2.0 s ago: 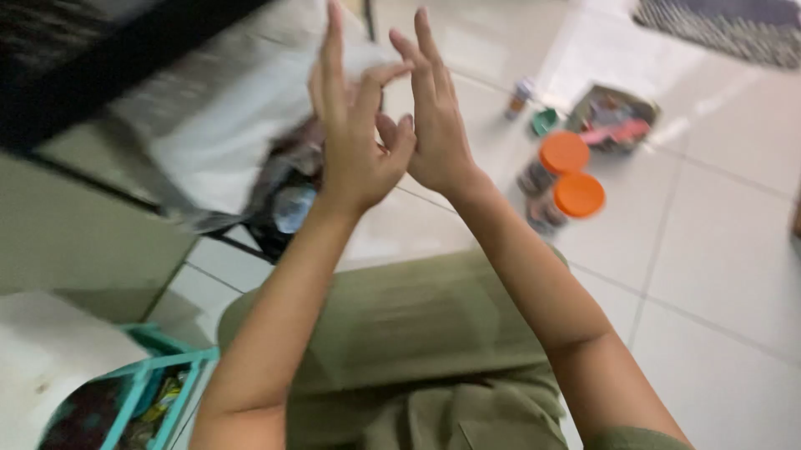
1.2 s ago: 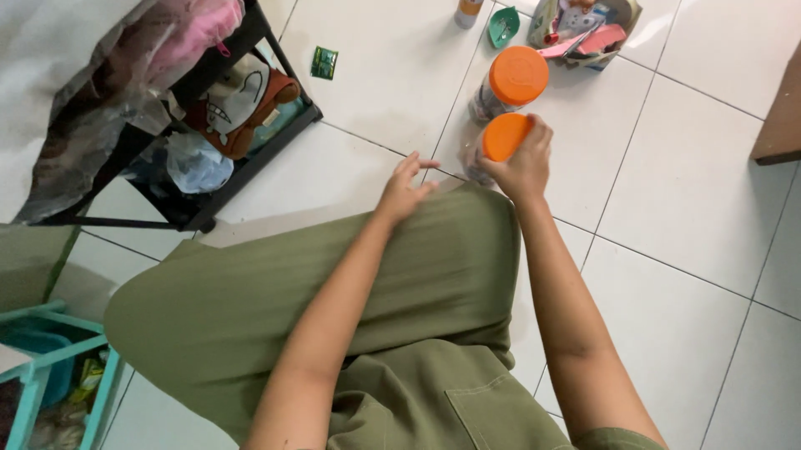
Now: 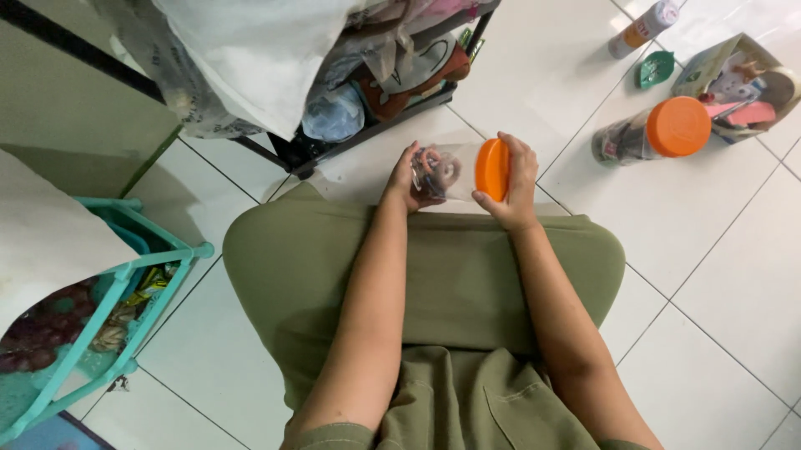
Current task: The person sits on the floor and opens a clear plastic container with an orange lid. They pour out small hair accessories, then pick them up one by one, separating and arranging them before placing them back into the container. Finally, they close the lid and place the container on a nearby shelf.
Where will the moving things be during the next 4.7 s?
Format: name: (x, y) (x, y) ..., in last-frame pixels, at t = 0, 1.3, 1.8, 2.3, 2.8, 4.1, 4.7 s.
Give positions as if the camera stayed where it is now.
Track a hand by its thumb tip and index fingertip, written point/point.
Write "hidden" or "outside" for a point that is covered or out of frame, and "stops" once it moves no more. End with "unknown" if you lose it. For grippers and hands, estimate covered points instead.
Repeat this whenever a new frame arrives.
clear plastic jar: (448, 171) (502, 348) (524, 200) (561, 193) (632, 213) (684, 233) (670, 234)
orange jar lid: (492, 170) (615, 423) (593, 228) (604, 210) stops
bunch of colorful hair accessories: (434, 171) (486, 200) (464, 159) (463, 157) (518, 180) (522, 182) (498, 166)
left hand: (414, 140)/(435, 148) (438, 208)/(480, 185) (434, 157)/(451, 157) (462, 144)/(457, 138) (545, 161)/(522, 129) (569, 168)/(556, 123) (551, 139)/(525, 96)
right hand: (470, 191)/(503, 134) (619, 306)/(608, 216) (588, 195)/(584, 181) (616, 195)/(582, 187) (614, 194)/(579, 189) (631, 204)/(601, 192) (630, 201)/(598, 189)

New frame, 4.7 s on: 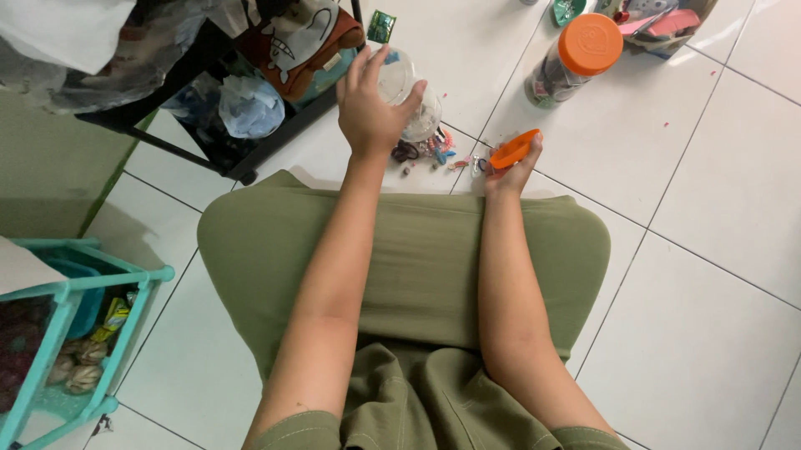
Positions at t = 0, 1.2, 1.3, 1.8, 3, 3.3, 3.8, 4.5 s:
clear plastic jar: (407, 98) (388, 124) (385, 137) (394, 150) (422, 154) (432, 143) (383, 133) (363, 140)
orange jar lid: (514, 149) (504, 143) (502, 141) (503, 139) (541, 167) stops
left hand: (423, 86)/(385, 50) (336, 121)/(369, 122) (342, 118)/(373, 115) (352, 113)/(386, 111) (372, 150)/(401, 153) (383, 148)/(387, 153) (346, 140)/(348, 110) (347, 153)/(315, 134)
right hand: (541, 138)/(516, 136) (545, 140)/(495, 123) (542, 139)/(492, 121) (542, 137)/(490, 117) (477, 157)/(502, 107) (414, 185)/(440, 122) (365, 179)/(402, 115) (360, 199)/(357, 188)

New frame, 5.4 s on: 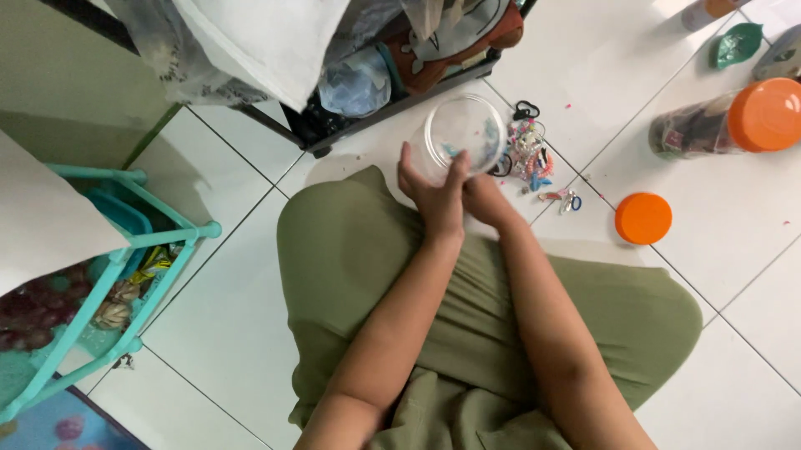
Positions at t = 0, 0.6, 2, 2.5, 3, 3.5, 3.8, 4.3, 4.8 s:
clear plastic jar: (459, 138) (507, 159) (469, 138) stops
orange jar lid: (642, 217) (642, 217) (644, 214) (640, 191) (493, 209) (479, 212) (485, 204) stops
small dark blue hair tie: (576, 202) (576, 202) (576, 202) (576, 202) (576, 202) (576, 202) (576, 202) (576, 202) (586, 184)
left hand: (464, 155)/(404, 144) (509, 177)/(464, 137) (443, 175)/(444, 171) (496, 206)/(500, 202) (465, 203)/(462, 202) (475, 204)/(474, 200) (563, 191)/(562, 180) (541, 177)/(551, 170) (561, 191)/(567, 172)
right hand: (454, 189)/(454, 183) (544, 159)/(547, 152) (629, 229)/(682, 186) (675, 191)/(631, 169) (515, 187)/(494, 203) (509, 200)/(501, 206) (520, 216)/(518, 211) (589, 208)/(595, 195) (594, 180)/(597, 181)

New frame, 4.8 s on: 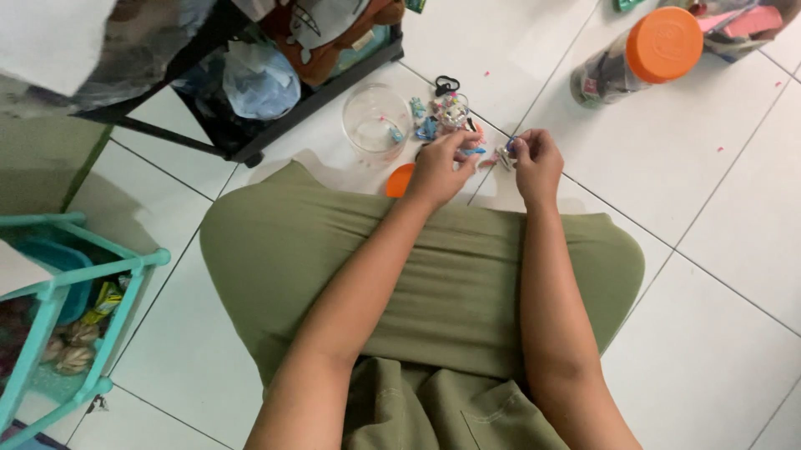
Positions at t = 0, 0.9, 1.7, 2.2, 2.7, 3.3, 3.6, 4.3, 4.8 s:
small dark blue hair tie: (513, 148) hidden (387, 126) stops
lilac hair clip: (504, 157) hidden (503, 154) (499, 118) (498, 122) (387, 113) (380, 141) stops
pink hair clip: (488, 162) (488, 162) (488, 162) (488, 162) (488, 162) (488, 162) (488, 162) (492, 161) (499, 126)
left hand: (475, 157)/(477, 138) (373, 103)/(372, 86) (475, 147)/(489, 136) (502, 123)/(500, 110) (488, 110)/(492, 120) (385, 124)/(380, 111) (380, 104)/(373, 73) (477, 151)/(485, 137) (490, 125)/(507, 113)
right hand: (516, 142)/(519, 142) (438, 96)/(433, 94) (506, 164)/(513, 155) (507, 128)/(501, 122) (509, 125)/(521, 109) (414, 122)/(412, 114) (466, 102)/(457, 89) (495, 165)/(499, 158) (506, 126)/(515, 127)

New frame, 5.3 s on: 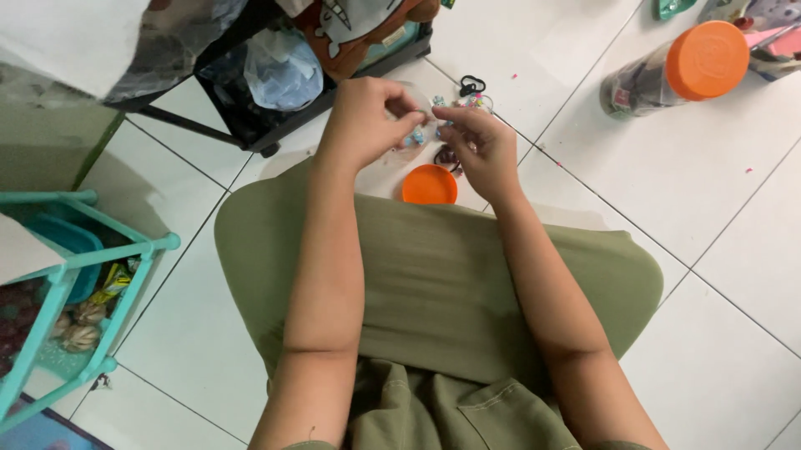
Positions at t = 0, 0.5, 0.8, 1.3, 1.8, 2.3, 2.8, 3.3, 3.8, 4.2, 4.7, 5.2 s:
pink hair clip: (469, 137) (418, 141) (390, 143) stops
dark maroon claw clip: (446, 156) (448, 155) (463, 145) (496, 122) (403, 124) stops
tiny beige claw clip: (488, 177) (488, 177) (488, 177) (488, 177) (488, 177) (493, 176) (497, 174) (480, 142) hidden hidden hidden hidden
tiny brown claw clip: (477, 167) (477, 167) (477, 167) (477, 167) (477, 167) (477, 167) (477, 167) (477, 167) (493, 169) (502, 170) (488, 137) (447, 132)
left hand: (420, 118)/(417, 113) (450, 102)/(454, 91) (480, 110)/(487, 93) (487, 131)/(504, 105) (390, 111)/(394, 83) (501, 139)/(509, 127) (483, 163)/(493, 148) (473, 138)/(478, 126) (405, 118)/(398, 96) (498, 154)/(506, 142) (479, 141)/(494, 122) (440, 134)/(441, 120)
right hand: (450, 134)/(444, 118) (459, 153)/(457, 137) (476, 133)/(478, 125) (496, 136)/(511, 136) (398, 137)/(420, 82) (514, 158)/(522, 153) (495, 172)/(500, 171) (484, 139)/(481, 125) (459, 139)/(451, 106) (490, 170)/(492, 161) (496, 148)/(502, 136) (451, 137)/(454, 125)

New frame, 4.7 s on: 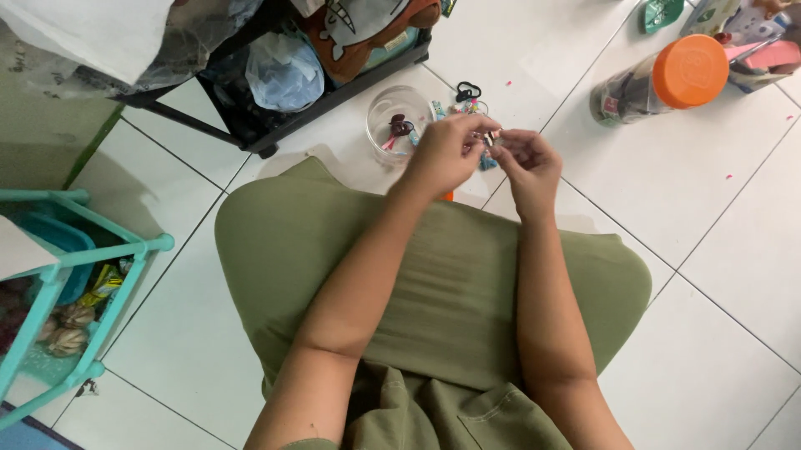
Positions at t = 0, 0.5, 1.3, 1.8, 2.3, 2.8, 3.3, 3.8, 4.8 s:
orange jar lid: (443, 194) (443, 194) (443, 194) (443, 194) (443, 194) (443, 194) (427, 190) (484, 200) (489, 201)
tiny brown claw clip: (491, 138) (452, 131) hidden hidden hidden hidden hidden hidden hidden
tiny mauve claw clip: (454, 176) (454, 176) (482, 157) (499, 146) (474, 138) hidden hidden hidden hidden
left hand: (483, 141)/(498, 123) (448, 133)/(449, 119) (494, 155)/(505, 148) (482, 150)/(497, 139) (473, 149)/(471, 138) (393, 125)/(388, 99) (449, 125)/(451, 113) (495, 152)/(500, 144) (490, 152)/(495, 144)
right hand: (498, 149)/(504, 137) (457, 136)/(460, 124) (472, 170)/(474, 162) (500, 150)/(503, 143) (478, 146)/(479, 132) (418, 129)/(412, 113) (452, 190)/(457, 183) (505, 198)/(511, 192) (506, 157)/(511, 153)

